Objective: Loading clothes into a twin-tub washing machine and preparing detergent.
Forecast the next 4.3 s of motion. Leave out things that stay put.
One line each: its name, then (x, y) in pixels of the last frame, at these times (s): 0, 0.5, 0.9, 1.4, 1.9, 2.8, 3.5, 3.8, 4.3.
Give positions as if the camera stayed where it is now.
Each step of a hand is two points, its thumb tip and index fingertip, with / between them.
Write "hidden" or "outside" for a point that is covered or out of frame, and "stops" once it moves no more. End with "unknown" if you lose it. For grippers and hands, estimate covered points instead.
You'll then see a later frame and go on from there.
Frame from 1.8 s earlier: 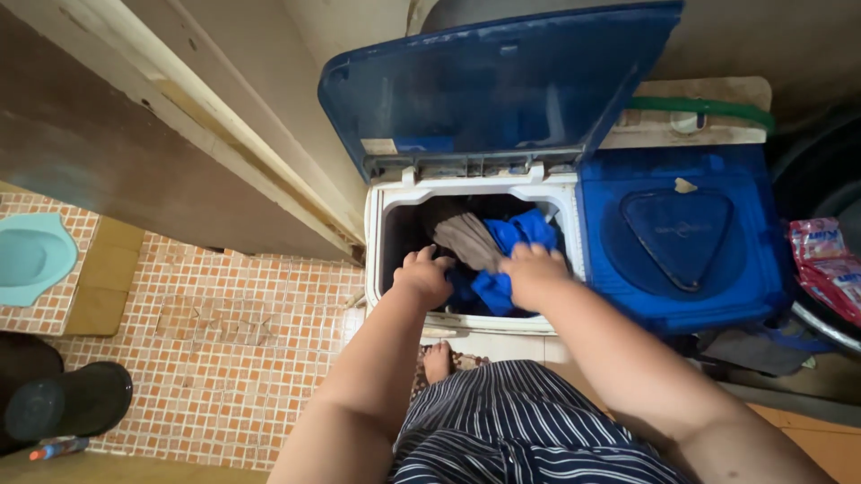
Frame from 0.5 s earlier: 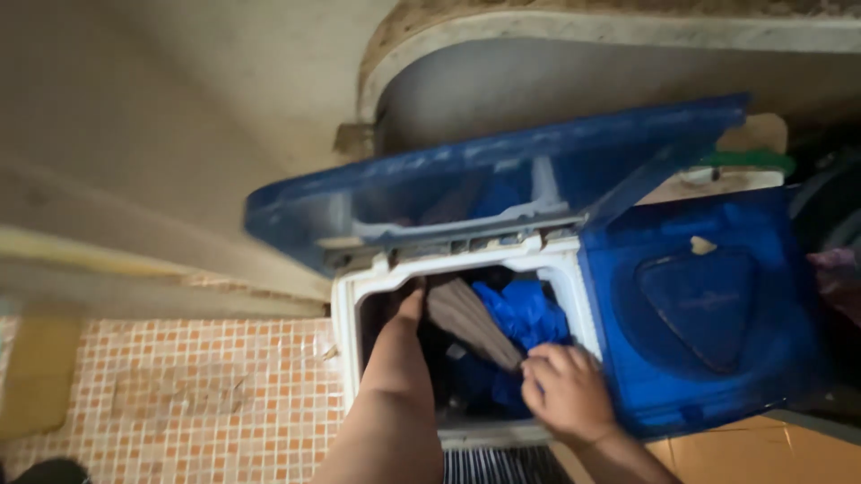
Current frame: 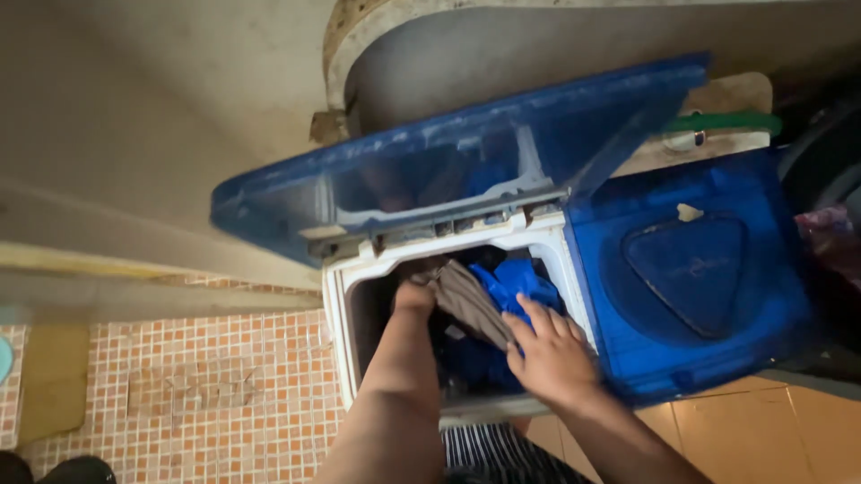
gray-brown garment: (464, 298) (459, 321) (455, 340) (483, 322) (500, 294) (505, 322) stops
bright blue garment: (515, 293) (515, 293) (515, 293) (515, 293) (505, 343) (492, 379) stops
black garment: hidden hidden hidden hidden (443, 333) (434, 317) stops
left hand: (436, 282)/(424, 277) (442, 332)/(416, 306) (453, 360)/(432, 335) (489, 347)/(463, 324) (493, 377)/(479, 359) (458, 376)/(441, 363) (471, 392)/(460, 369) stops
right hand: (511, 347)/(507, 318) (493, 383)/(500, 316) (439, 389)/(455, 313) (489, 351)/(489, 300) (535, 354)/(521, 339) (513, 374)/(504, 341) (522, 375)/(510, 330) stops

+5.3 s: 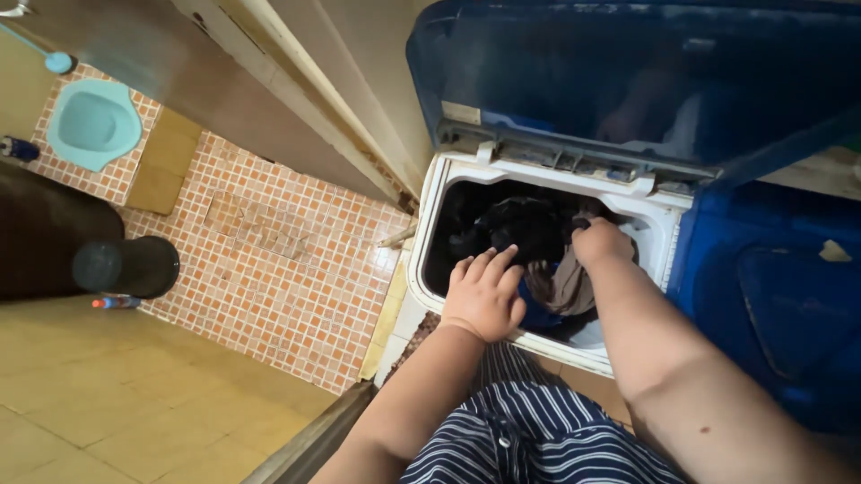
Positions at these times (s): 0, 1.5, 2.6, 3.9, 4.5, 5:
gray-brown garment: (568, 276) (569, 274) (597, 237) (763, 121) (546, 260) (496, 260)
left hand: (518, 299)/(518, 268) (510, 300)/(507, 275) (586, 300)/(568, 251) (533, 295)/(530, 253) (529, 303)/(490, 205) (468, 220)/(473, 214)
right hand: (576, 229)/(594, 220) (572, 238)/(578, 230) (626, 239)/(616, 228) unknown

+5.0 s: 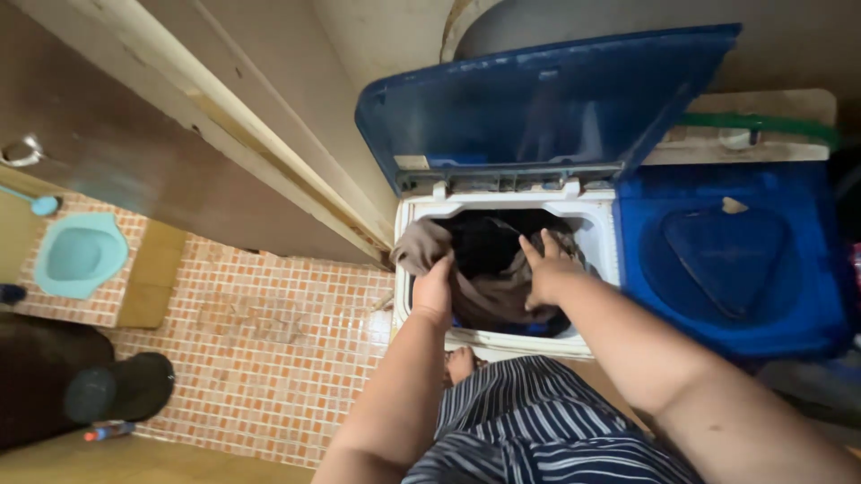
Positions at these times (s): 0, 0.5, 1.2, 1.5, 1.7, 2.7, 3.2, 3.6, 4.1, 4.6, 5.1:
gray-brown garment: (482, 285) (483, 277) (545, 247) (553, 193) (562, 168) (515, 250) stops
left hand: (448, 254)/(452, 250) (465, 247)/(459, 255) (511, 307)/(458, 234) (552, 290)/(546, 224) (542, 233)/(548, 196) (495, 302)/(479, 265) (491, 304)/(485, 265) (493, 309)/(486, 269) stops
right hand: (529, 302)/(523, 234) (533, 268)/(530, 257) (601, 186)/(582, 180) (661, 130)/(621, 117) (735, 81)/(667, 75) (535, 304)/(546, 270) (539, 305)/(549, 268) stops

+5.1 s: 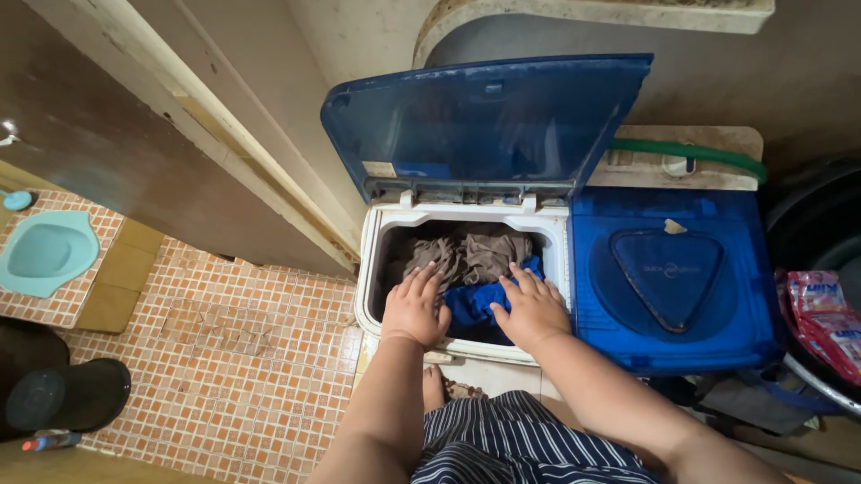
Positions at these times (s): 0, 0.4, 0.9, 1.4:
bright blue garment: (475, 302) (475, 302) (475, 302) (471, 258)
left hand: (443, 306)/(440, 271) (443, 307)/(438, 276) (445, 306)/(440, 279) (444, 291)/(454, 252)
right hand: (494, 307)/(504, 277) (495, 307)/(504, 277) (481, 315)/(501, 259) (482, 318)/(473, 284)

